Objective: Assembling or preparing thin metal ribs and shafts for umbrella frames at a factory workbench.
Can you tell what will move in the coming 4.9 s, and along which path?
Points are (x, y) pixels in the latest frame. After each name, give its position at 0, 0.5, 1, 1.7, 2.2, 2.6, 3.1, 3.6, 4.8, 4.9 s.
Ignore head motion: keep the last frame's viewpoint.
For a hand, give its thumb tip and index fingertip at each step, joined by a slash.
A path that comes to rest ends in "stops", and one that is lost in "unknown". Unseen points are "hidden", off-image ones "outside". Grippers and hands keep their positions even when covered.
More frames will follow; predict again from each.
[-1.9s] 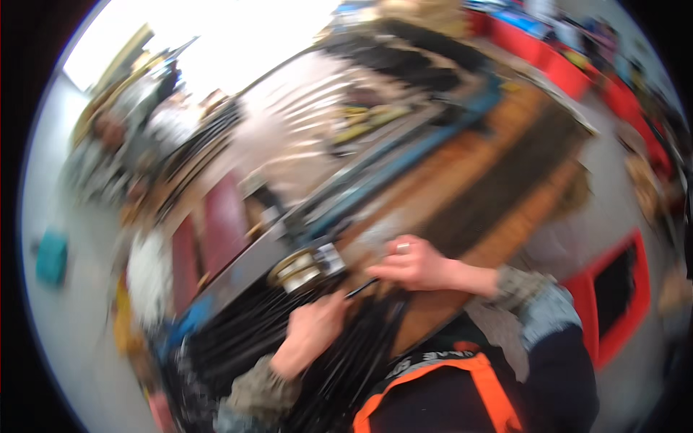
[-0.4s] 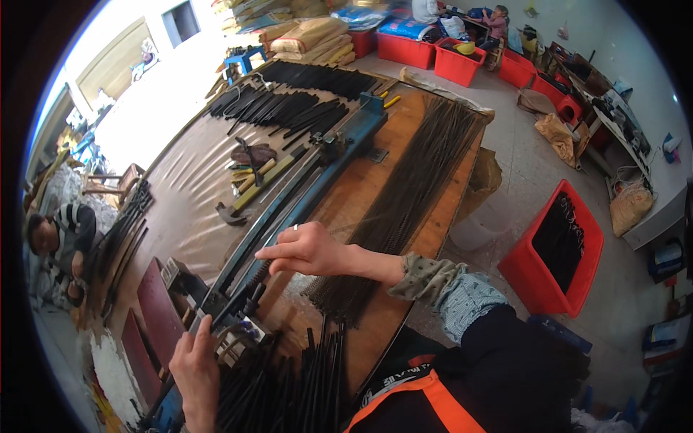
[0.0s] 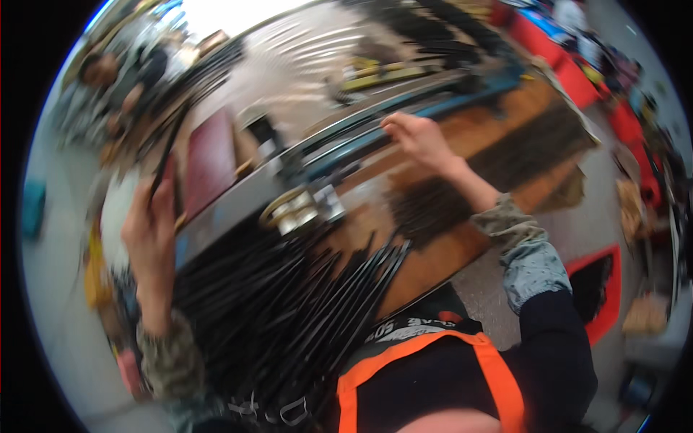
black umbrella shaft: (154, 195) (159, 276) (165, 266) (207, 213) (211, 211) (211, 217) (205, 205) (194, 103) stops
long thin coil spring: (292, 108) (182, 104) (189, 110) (368, 117) (361, 122) hidden hidden hidden hidden hidden
left hand: (160, 189)/(160, 185) (158, 269)/(153, 266) (161, 265)/(158, 261) (251, 180)/(243, 185) (261, 175)/(252, 181) (257, 176)/(249, 181) (254, 173)/(246, 174) (256, 266)/(249, 259) (350, 248)/(357, 226) (358, 249)/(361, 227)
right hand: (386, 126)/(385, 122) (256, 133)/(251, 128) (258, 176)/(261, 173) (427, 86)/(426, 82) (426, 96)/(419, 85) (380, 171)/(370, 154) (383, 210)/(374, 189) (394, 193)/(395, 190) (407, 220)/(404, 208) (408, 223)/(406, 206)

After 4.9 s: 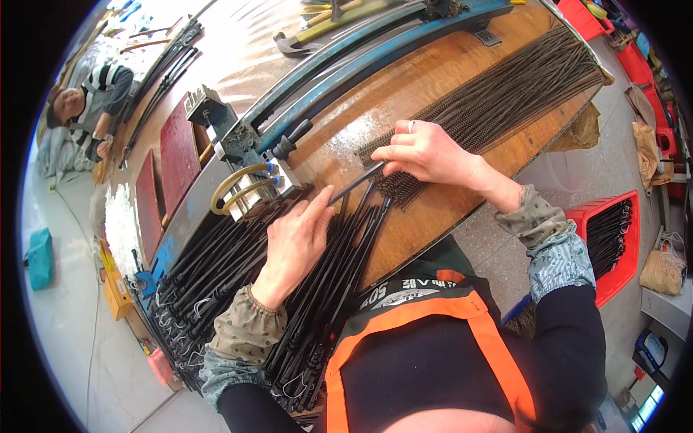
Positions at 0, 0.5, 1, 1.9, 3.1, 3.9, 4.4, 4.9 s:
black umbrella shaft: (292, 227) (310, 217) (272, 106) (327, 95) (310, 126) (329, 152) (320, 157) (317, 147)
long thin coil spring: (476, 105) (489, 94) (504, 54) (522, 55) (525, 69) (536, 119) (534, 118) (527, 98)
left hand: (330, 211)/(331, 186) (343, 200)/(344, 174) (332, 87)/(348, 62) (360, 98)/(390, 63) (358, 128)/(374, 109) (380, 184)/(405, 145) (379, 183)/(400, 149) (353, 156)/(377, 121)
right hand: (386, 174)/(381, 154) (419, 152)/(411, 115) (466, 45)/(472, 37) (493, 45)/(495, 40) (469, 82)/(459, 68) (535, 35)/(536, 31) (532, 36)/(539, 36) (514, 16)/(516, 15)

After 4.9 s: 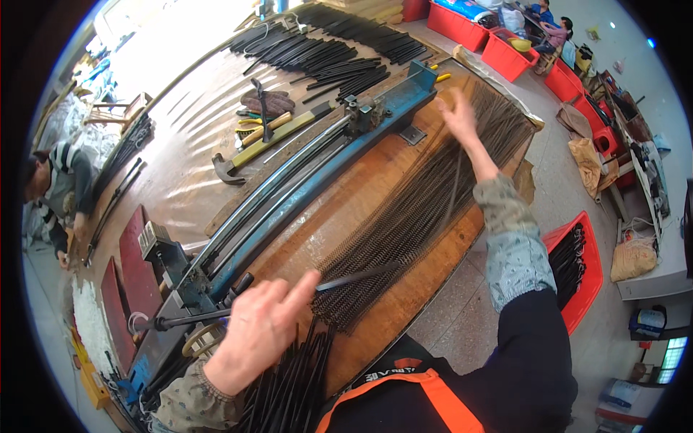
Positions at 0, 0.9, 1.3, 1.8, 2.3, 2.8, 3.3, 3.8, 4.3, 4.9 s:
black umbrella shaft: (260, 303) (154, 359) (110, 376) (124, 396) (136, 354) (139, 355) (146, 342) (148, 330) hidden hidden
long thin coil spring: (455, 184) (266, 235) (131, 211) (105, 235) (251, 188) (264, 189) hidden hidden hidden hidden
left hand: (292, 305)/(307, 274) (161, 338)/(156, 323) (110, 359)/(102, 351) (126, 376)/(119, 369) (165, 304)/(160, 300) (176, 296)/(170, 297) (173, 292)/(169, 296) (167, 286)/(164, 289) (253, 379)/(246, 381) (288, 366)/(278, 349)
right hand: (436, 101)/(438, 97) (283, 236)/(269, 224) (169, 270)/(168, 265) (166, 293)/(168, 287) (301, 145)/(303, 143) (311, 144)/(311, 139) (274, 260)/(263, 250) (292, 292)/(271, 257) (311, 281)/(309, 277) (316, 317)/(309, 310)

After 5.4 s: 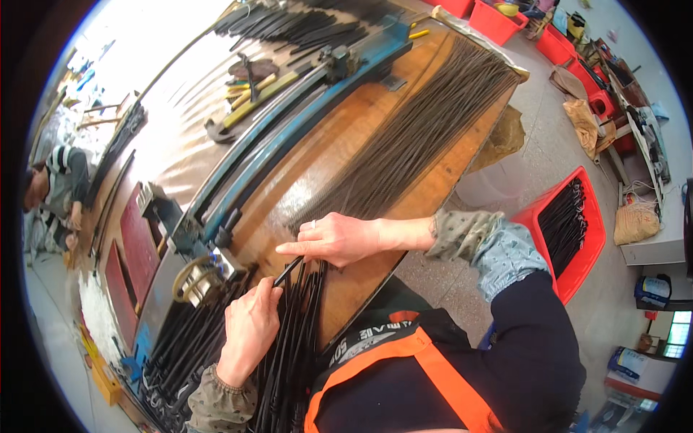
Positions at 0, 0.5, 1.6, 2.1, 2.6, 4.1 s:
black umbrella shaft: (251, 319) (202, 228) (107, 303) (126, 365) (131, 359) (147, 300)
long thin coil spring: (374, 162) (388, 108) (172, 165) (97, 197) (97, 202) (229, 172)
left hand: (277, 294)/(271, 284) (235, 217)/(248, 180) (114, 290)/(109, 283) (124, 352)/(119, 348) (130, 343)/(126, 341) (175, 247)/(174, 249)
right hand: (315, 261)/(282, 252) (335, 141)/(324, 109) (274, 154)/(266, 144) (165, 239)/(165, 234) (161, 235)/(164, 231) (275, 145)/(254, 139)

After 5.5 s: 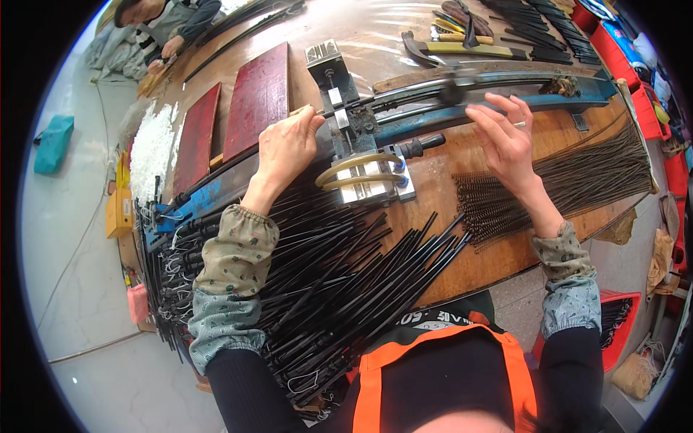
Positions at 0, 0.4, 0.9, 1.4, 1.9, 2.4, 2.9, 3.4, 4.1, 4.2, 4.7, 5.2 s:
black umbrella shaft: (258, 149) (259, 152) (230, 140) hidden hidden hidden hidden hidden hidden hidden hidden hidden
black umbrella shaft: hidden hidden hidden hidden (355, 295) (397, 250) (444, 119) (446, 113) (298, 154) (290, 174) (260, 168) (147, 224)
long thin coil spring: hidden hidden hidden hidden (559, 189) (567, 196) (596, 155) (591, 148) (522, 140) (530, 152) (484, 109) (324, 4)
left hand: (321, 118)/(308, 124) (322, 120)/(310, 126) (272, 118)/(270, 114) (385, 273)/(374, 274) (414, 255)/(413, 244) (433, 244)/(430, 233) (486, 139)/(490, 126) (476, 131)/(487, 115) (338, 148)/(354, 122) (337, 166)/(351, 143) (269, 165)/(276, 146) (156, 205)/(151, 186)
right hand: (477, 123)/(470, 107) (444, 145)/(438, 132) (472, 226)/(481, 203) (474, 193)/(483, 190) (481, 191)/(482, 197) (480, 232)/(477, 210) (564, 145)/(573, 123) (550, 135)/(560, 115) (512, 143)/(503, 129) (490, 149)/(492, 135) (483, 127)/(491, 103) (324, 104)/(323, 98)

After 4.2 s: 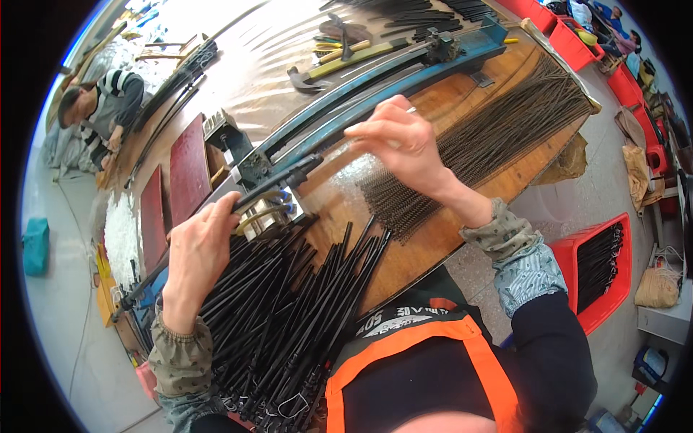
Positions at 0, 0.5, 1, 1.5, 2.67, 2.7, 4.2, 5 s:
black umbrella shaft: (200, 229) (183, 231) (124, 295) (138, 299) (187, 220) (187, 221) hidden hidden
black umbrella shaft: hidden hidden hidden hidden hidden hidden (291, 319) (294, 245)
long thin coil spring: (395, 130) (332, 114) (188, 90) (296, 124) hidden hidden hidden hidden
long thin coil spring: hidden hidden hidden hidden hidden hidden (444, 165) (478, 137)
left hand: (234, 212)/(237, 190) (189, 227)/(187, 212) (126, 279)/(120, 265) (149, 271)/(142, 260) (224, 179)/(221, 180) (224, 179)/(221, 179) (326, 264)/(324, 258) (323, 227)/(323, 210)
right hand: (354, 146)/(349, 133) (349, 129)/(343, 105) (223, 164)/(223, 158) (303, 104)/(305, 103) (359, 150)/(345, 136) (356, 154)/(341, 138) (369, 188)/(374, 192) (388, 184)/(384, 140)

